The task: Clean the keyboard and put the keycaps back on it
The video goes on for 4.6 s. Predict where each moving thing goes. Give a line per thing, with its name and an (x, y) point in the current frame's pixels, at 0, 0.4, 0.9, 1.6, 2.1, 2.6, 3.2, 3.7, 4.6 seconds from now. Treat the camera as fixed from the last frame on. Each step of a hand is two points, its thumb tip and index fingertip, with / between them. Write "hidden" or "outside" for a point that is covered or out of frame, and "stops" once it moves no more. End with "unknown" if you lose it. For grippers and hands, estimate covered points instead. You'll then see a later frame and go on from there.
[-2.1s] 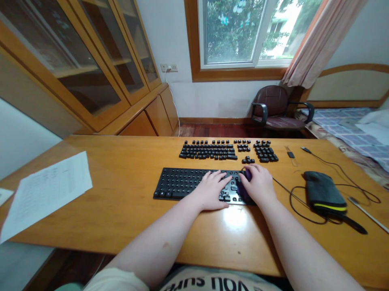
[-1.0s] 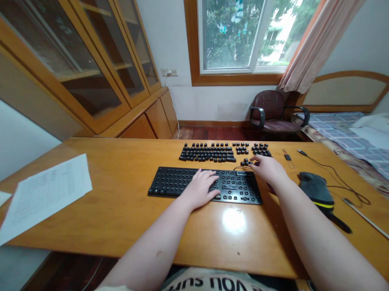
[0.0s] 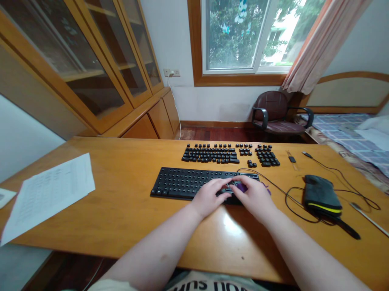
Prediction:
purple cleaning cloth: (244, 188) (240, 192) (230, 191) (237, 195) (233, 193) (238, 191) (237, 193) (239, 191) (232, 187)
left hand: (228, 194)/(231, 180) (226, 191)/(227, 184) (225, 195)/(228, 188) (230, 192)/(229, 185) (232, 191)/(227, 184) (234, 193)/(230, 185) (233, 191)/(229, 183) (227, 183)/(224, 180) (231, 188)/(229, 183)
right hand: (233, 184)/(232, 180) (245, 184)/(241, 180) (228, 193)/(228, 190) (234, 187)/(234, 186) (237, 188)/(235, 185) (245, 182)/(245, 181) (241, 181)/(243, 179) (252, 174)/(252, 176) (235, 189)/(232, 182)

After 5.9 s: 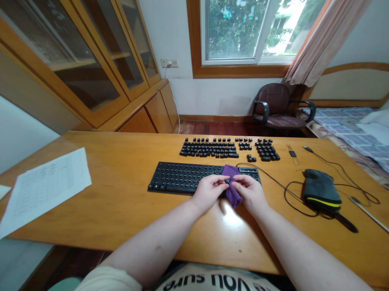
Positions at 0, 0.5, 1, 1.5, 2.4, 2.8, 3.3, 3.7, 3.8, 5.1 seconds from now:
purple cleaning cloth: (232, 185) (232, 186) (268, 174) (277, 191) (285, 193) stops
black keycap: (228, 181) (227, 182) (219, 177) (225, 185) (229, 193) (227, 193) (227, 193) (227, 193) (227, 193) hidden
left hand: (228, 186)/(231, 178) (231, 187)/(231, 180) (223, 182)/(222, 173) (227, 189)/(229, 183) (229, 201)/(228, 193) (228, 202)/(226, 192) (228, 200)/(228, 192) (227, 197)/(227, 192) (227, 197)/(227, 192) (225, 197)/(225, 190)
right hand: (232, 183)/(234, 180) (231, 185)/(233, 184) (284, 165)/(285, 163) (274, 178)/(274, 178) (230, 198)/(230, 195) (231, 196)/(228, 194) (231, 195)/(230, 195) (230, 196)/(230, 195) (230, 196)/(230, 195) (237, 182)/(234, 178)

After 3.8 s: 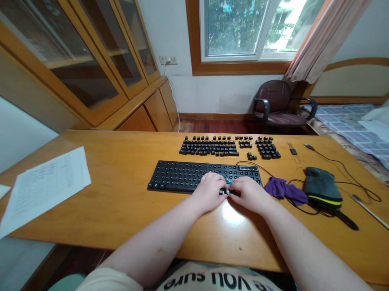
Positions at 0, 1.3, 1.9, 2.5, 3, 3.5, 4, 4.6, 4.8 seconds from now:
purple cleaning cloth: (284, 191) (284, 191) (284, 191) (284, 191) (284, 191) (284, 191) (266, 187) (229, 185) (230, 186)
black keycap: (250, 158) (250, 158) (250, 158) (252, 160) (255, 157) (224, 178) hidden hidden hidden
left hand: (227, 195)/(227, 191) (225, 195)/(225, 188) (226, 193)/(225, 184) (226, 192)/(225, 184) (227, 189)/(228, 179) (223, 177)/(225, 173) (224, 180)/(226, 173) (222, 187)/(229, 174) (223, 187)/(231, 175)
right hand: (230, 194)/(230, 194) (237, 180)/(235, 177) (251, 159)/(251, 158) (256, 161)/(253, 158) (252, 160)/(251, 157) (251, 183)/(250, 179) (267, 188)/(271, 191) (227, 185)/(231, 182) (228, 183)/(230, 183)

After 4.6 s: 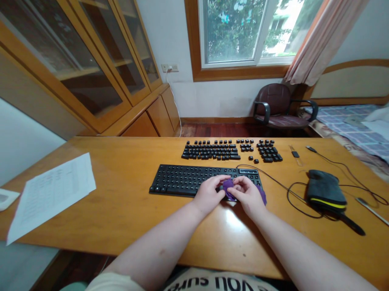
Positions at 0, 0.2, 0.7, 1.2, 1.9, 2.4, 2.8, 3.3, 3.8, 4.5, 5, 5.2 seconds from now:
purple cleaning cloth: (231, 189) (232, 190) (236, 185) (232, 190) (238, 190) (236, 184) (234, 190) (238, 190) (235, 189) (240, 189) (280, 185) (273, 193)
left hand: (224, 191)/(231, 178) (225, 191)/(233, 179) (230, 188)/(229, 179) (226, 191)/(232, 186) (234, 194)/(230, 187) (234, 192)/(223, 184) (234, 193)/(225, 189) (234, 189)/(231, 188) (227, 189)/(229, 186) (228, 184)/(226, 181) stops
right hand: (229, 189)/(233, 186) (230, 187)/(232, 187) (237, 180)/(235, 182) (229, 190)/(234, 187) (234, 186)/(237, 188) (240, 178)/(237, 182) (232, 190)/(234, 186) (235, 188)/(236, 187) (233, 187)/(234, 183) (243, 183)/(241, 182) (302, 170)/(294, 170) (277, 177)/(274, 178)

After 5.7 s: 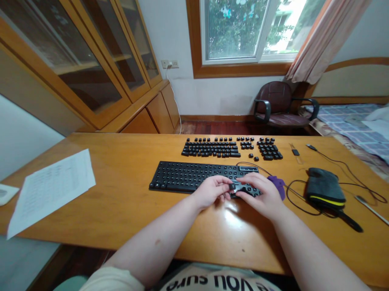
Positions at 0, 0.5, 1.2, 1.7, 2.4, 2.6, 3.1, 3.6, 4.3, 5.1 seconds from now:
purple cleaning cloth: (277, 187) (277, 187) (277, 187) (277, 187) (277, 187) (277, 187) (277, 187) (277, 187) (272, 181) (237, 188)
black keycap: (257, 158) (257, 158) (257, 158) (257, 158) (257, 158) (257, 158) (256, 159) (232, 183) hidden hidden
left hand: (234, 187)/(232, 184) (227, 186)/(229, 181) (232, 196)/(232, 191) (232, 196)/(231, 192) (232, 196)/(231, 190) (231, 192)/(231, 186) (230, 191)/(230, 186) (231, 184)/(234, 182) (232, 184)/(228, 176) (236, 192)/(229, 180)
right hand: (239, 193)/(236, 182) (238, 188)/(237, 185) (234, 195)/(235, 193) (234, 195)/(236, 194) (243, 183)/(243, 183) (260, 166)/(260, 165) (256, 160)/(258, 159) (230, 190)/(227, 185) (271, 168)/(274, 171) (234, 188)/(231, 186)

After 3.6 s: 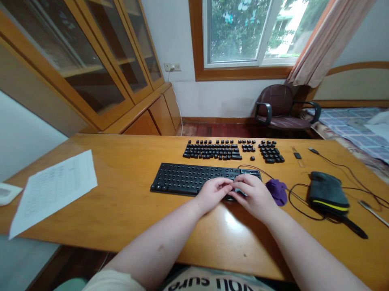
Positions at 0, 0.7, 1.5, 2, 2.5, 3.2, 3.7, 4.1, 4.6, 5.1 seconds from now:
purple cleaning cloth: (277, 192) (274, 184) (239, 191) (239, 193) (240, 195) (242, 193) stops
left hand: (233, 187)/(235, 185) (233, 186)/(230, 179) (238, 195)/(230, 183) (238, 196)/(229, 185) (236, 193)/(233, 186) (237, 195)/(233, 186) (237, 196)/(234, 189) (236, 196)/(237, 192) (235, 195)/(238, 192) (237, 196)/(236, 189)
right hand: (231, 193)/(229, 188) (273, 171)/(276, 175) (236, 191)/(232, 189) (237, 192)/(230, 186) (238, 192)/(229, 185) (242, 188)/(234, 187) (237, 186)/(241, 184) (235, 189)/(237, 184) (233, 191)/(239, 186) (238, 188)/(242, 185)

